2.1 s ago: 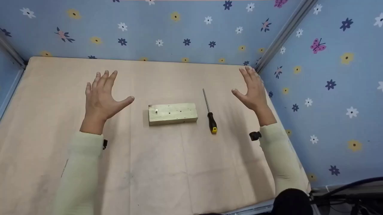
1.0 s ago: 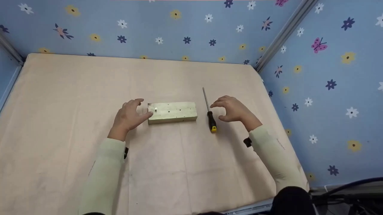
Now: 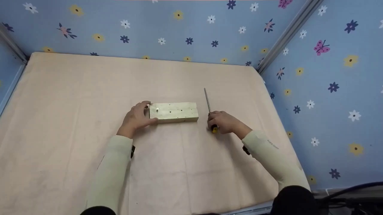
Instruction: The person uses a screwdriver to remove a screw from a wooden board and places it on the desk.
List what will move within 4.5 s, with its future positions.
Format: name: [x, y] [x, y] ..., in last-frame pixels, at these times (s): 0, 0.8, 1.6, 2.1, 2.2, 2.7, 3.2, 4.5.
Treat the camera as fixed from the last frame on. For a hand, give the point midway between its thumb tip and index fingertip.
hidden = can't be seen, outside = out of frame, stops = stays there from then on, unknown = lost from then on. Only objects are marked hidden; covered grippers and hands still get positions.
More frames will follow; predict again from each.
black and yellow screwdriver: [210, 112] [210, 112] [209, 109] [210, 105] [210, 104] [215, 98] [215, 95] [173, 90]
right hand: [209, 125] [207, 127] [205, 122] [204, 115] [204, 113] [210, 99] [215, 83] [175, 75]

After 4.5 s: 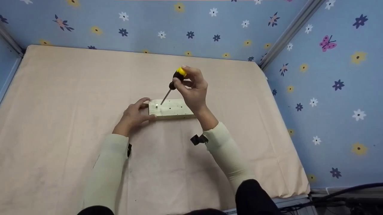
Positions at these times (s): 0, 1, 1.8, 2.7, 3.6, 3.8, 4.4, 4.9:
black and yellow screwdriver: [172, 87] [167, 89] [163, 86] stops
right hand: [174, 71] [170, 73] [161, 69] [155, 66] stops

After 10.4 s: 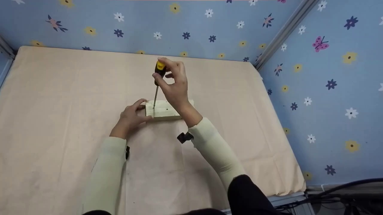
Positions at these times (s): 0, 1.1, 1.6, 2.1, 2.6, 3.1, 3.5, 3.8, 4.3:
right hand: [153, 64] [154, 63] [153, 66] [157, 65] [159, 63] stops

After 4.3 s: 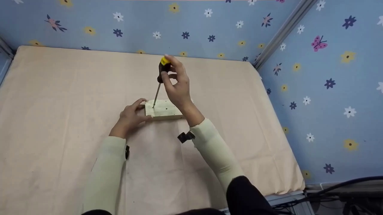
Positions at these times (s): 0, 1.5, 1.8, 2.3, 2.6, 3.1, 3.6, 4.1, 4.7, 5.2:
black and yellow screwdriver: [160, 82] [158, 83] [158, 82] [157, 81] [158, 80] [164, 82] [175, 83] [190, 82] [208, 85] [217, 88]
right hand: [160, 62] [155, 64] [155, 62] [155, 59] [154, 58] [160, 55] [173, 53] [187, 51] [203, 55] [212, 59]

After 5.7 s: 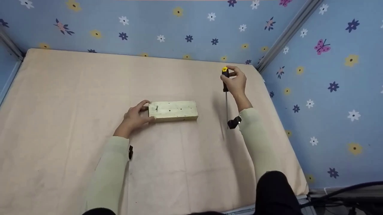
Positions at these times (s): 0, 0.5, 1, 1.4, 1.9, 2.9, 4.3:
black and yellow screwdriver: [226, 94] [229, 99] [228, 105] [226, 110] [225, 113] stops
right hand: [219, 69] [222, 76] [220, 82] [218, 88] [217, 91] [216, 94] [207, 91]

